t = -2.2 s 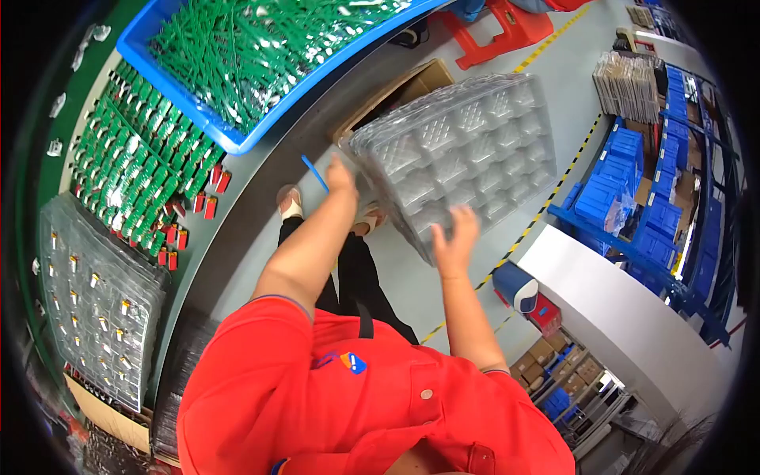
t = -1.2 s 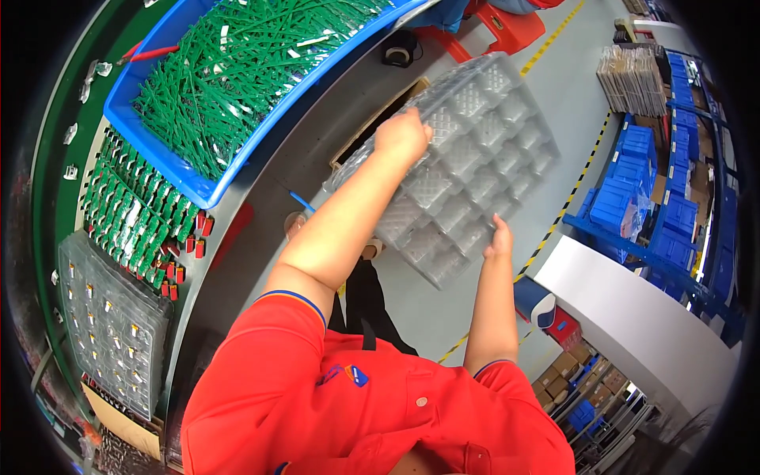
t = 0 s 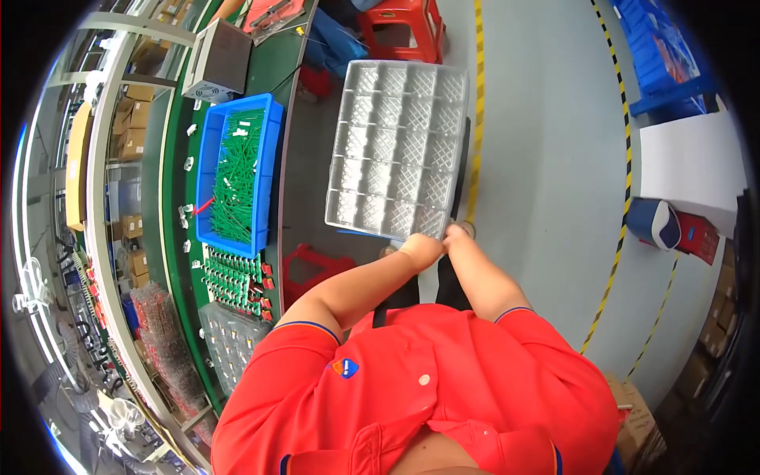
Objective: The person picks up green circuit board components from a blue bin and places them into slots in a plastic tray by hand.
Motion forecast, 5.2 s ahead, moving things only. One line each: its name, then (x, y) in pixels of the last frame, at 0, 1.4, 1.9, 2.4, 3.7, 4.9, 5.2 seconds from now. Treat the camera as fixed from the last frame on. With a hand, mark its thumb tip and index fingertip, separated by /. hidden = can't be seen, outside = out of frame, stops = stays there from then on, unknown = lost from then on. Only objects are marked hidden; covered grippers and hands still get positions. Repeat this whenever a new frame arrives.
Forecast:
clear plastic compartment tray: (398, 148) (222, 360) (258, 347) (248, 360) stops
stack of clear plastic trays: (398, 152) (316, 205) stops
green circuit board panel: (232, 281) (232, 281) (232, 281) (239, 278) (194, 400) (215, 430) (218, 429)
left hand: (435, 253)/(429, 255) (221, 426)/(218, 414) (259, 404)/(258, 399) (256, 371)/(236, 369) (196, 399)/(194, 387) (214, 415)/(209, 406) (223, 407)/(224, 396)
right hand: (430, 220)/(420, 221) (204, 332)/(179, 310) (232, 309)/(221, 305) (227, 251)/(227, 245) (185, 368)/(187, 369) (209, 401)/(214, 401) (210, 397)/(213, 398)

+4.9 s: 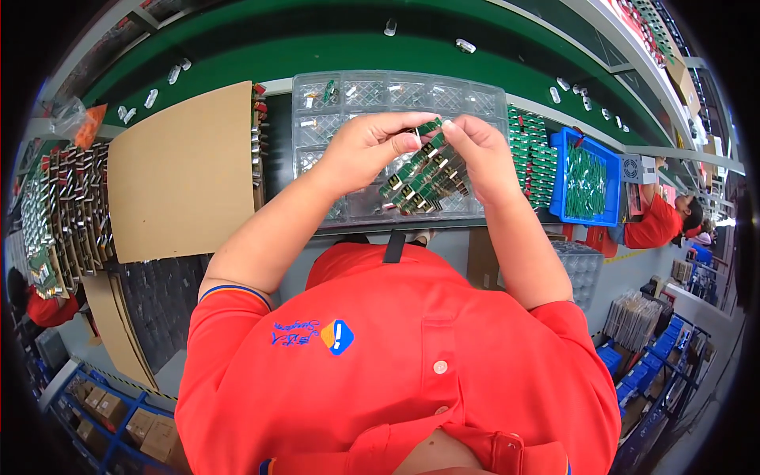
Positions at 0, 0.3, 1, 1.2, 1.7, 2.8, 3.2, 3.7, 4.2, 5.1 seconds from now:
green circuit board panel: (425, 172) (439, 190) (474, 162) (469, 156) (469, 156) (469, 156) (469, 156) (466, 151) (481, 165) (455, 162)
small green circuit board: (425, 127) (373, 129) (330, 132) stops
left hand: (419, 138)/(434, 119) (366, 123)/(380, 118) outside unknown
right hand: (447, 126)/(444, 138) (464, 137)/(459, 144) (498, 127)/(483, 127) (497, 132)/(498, 126) (537, 173)/(533, 167) (344, 213)/(337, 198) (378, 196)/(372, 173) (491, 128)/(488, 127) (510, 148)/(504, 142) (485, 129)/(474, 127)

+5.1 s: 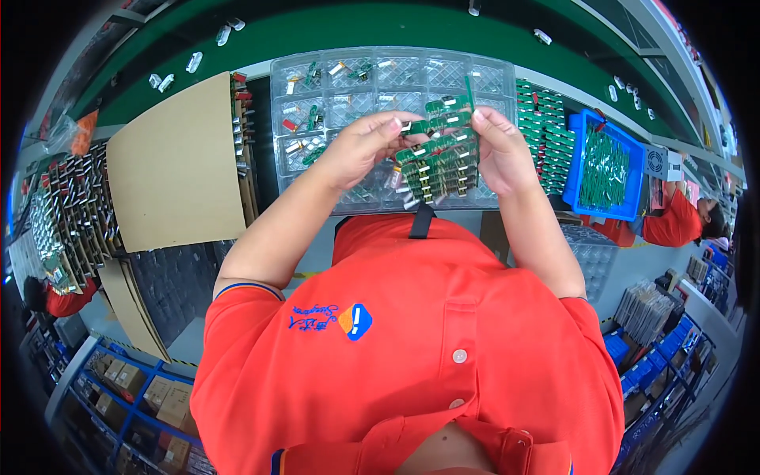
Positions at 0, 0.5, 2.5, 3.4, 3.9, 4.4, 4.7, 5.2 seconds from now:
green circuit board panel: (442, 152) (436, 165) (451, 176) (491, 197) (490, 178) (501, 158) (496, 153) (501, 121)
small green circuit board: (418, 127) (409, 138) (357, 111) stops
small green circuit board: hidden hidden hidden (457, 198) (410, 182) stops
left hand: (399, 118)/(420, 122) (396, 133)/(417, 130) (422, 210)/(421, 187) (456, 212)/(467, 200) (470, 205)/(476, 194) (426, 155)/(424, 136) (471, 185)/(477, 183) (427, 111)/(426, 97)
right hand: (478, 115)/(465, 111) (470, 127)/(461, 126) (479, 139)/(465, 136) (517, 184)/(494, 179) (514, 174)/(498, 167) (525, 159)/(509, 147) (522, 154)/(507, 143) (525, 122)/(510, 113)

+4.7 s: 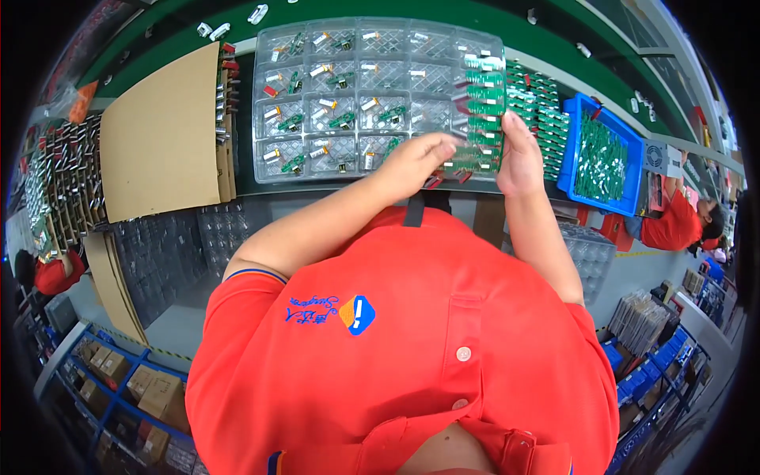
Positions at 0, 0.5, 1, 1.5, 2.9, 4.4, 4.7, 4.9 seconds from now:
green circuit board panel: (481, 116) (487, 85) (494, 76) (482, 106) (485, 136) (494, 162) (513, 187) (515, 199)
small green circuit board: hidden hidden hidden hidden hidden (492, 146) (509, 167) (515, 175)
left hand: (452, 144)/(461, 147) (409, 76)/(409, 63) (466, 112)/(480, 128) (466, 58)/(470, 55) (474, 94)/(478, 100) (489, 142)/(492, 140) (508, 164)/(508, 164) (512, 172)/(513, 168)
right hand: (508, 115)/(492, 106) (511, 85)/(496, 77) (512, 78)/(499, 72) (497, 102)/(486, 103) (492, 108)/(487, 110) (507, 159)/(503, 158) (525, 179)/(515, 182) (525, 185)/(509, 182)

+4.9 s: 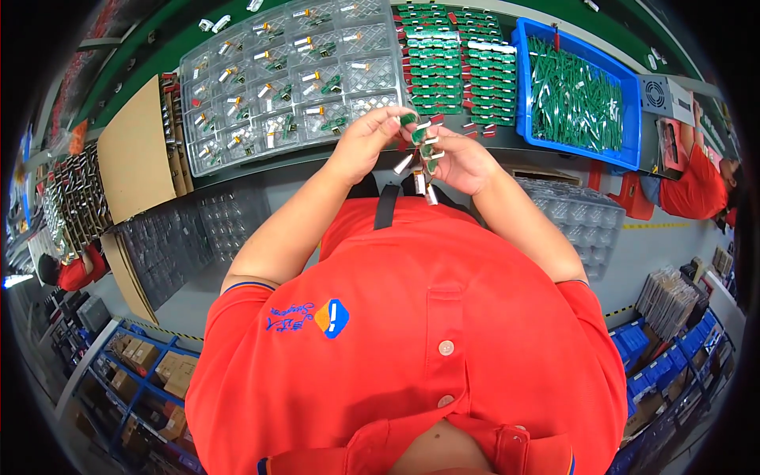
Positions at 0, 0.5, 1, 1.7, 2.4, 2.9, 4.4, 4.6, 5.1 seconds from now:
stack of clear plastic trays: (579, 226) (579, 226) (579, 226) (579, 226) (579, 226) (579, 226) (576, 254) (576, 250) (579, 256)
green circuit board panel: (425, 148) (406, 138) (426, 116) (426, 90) (424, 70) (570, 118) hidden hidden hidden
small green circuit board: hidden hidden (420, 112) (399, 68) (373, 38) (373, 38) hidden hidden hidden
small green circuit board: hidden hidden (420, 128) (420, 100) (408, 90) (372, 13) hidden hidden hidden
left hand: (394, 117)/(410, 113) (388, 115)/(408, 120) (390, 82)/(397, 66) (385, 61)/(403, 66) (398, 71)/(418, 89) (373, 32)/(373, 4) (523, 191)/(519, 181) (513, 180)/(507, 173) (512, 180)/(510, 181)
right hand: (434, 130)/(415, 131) (422, 125)/(419, 127) (447, 105)/(441, 102) (442, 83)/(436, 79) (434, 71)/(429, 67) (565, 134)/(575, 133) (499, 268)/(497, 272) stops

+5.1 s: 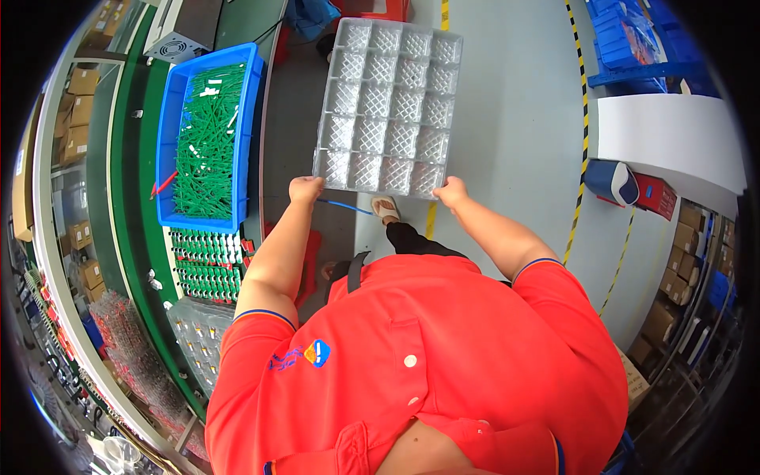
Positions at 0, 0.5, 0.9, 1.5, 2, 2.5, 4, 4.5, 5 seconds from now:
stack of clear plastic trays: (389, 109) (393, 114) (386, 117) (377, 113) (366, 113) (371, 119) (380, 103) stops
left hand: (320, 182)/(320, 186) (320, 175)/(327, 168) (317, 178)/(317, 170) (368, 187)/(371, 193) (376, 186)/(380, 188) (376, 196)/(383, 199) (294, 134)/(298, 126) (293, 134)/(297, 119) (293, 135)/(291, 125)
right hand: (434, 192)/(438, 187) (439, 193)/(436, 186) (436, 176)/(436, 174) (441, 86)/(451, 73) (434, 35)/(433, 18) (446, 36)/(443, 29) (478, 144)/(481, 139) (478, 145)/(479, 140) (473, 148)/(485, 147)

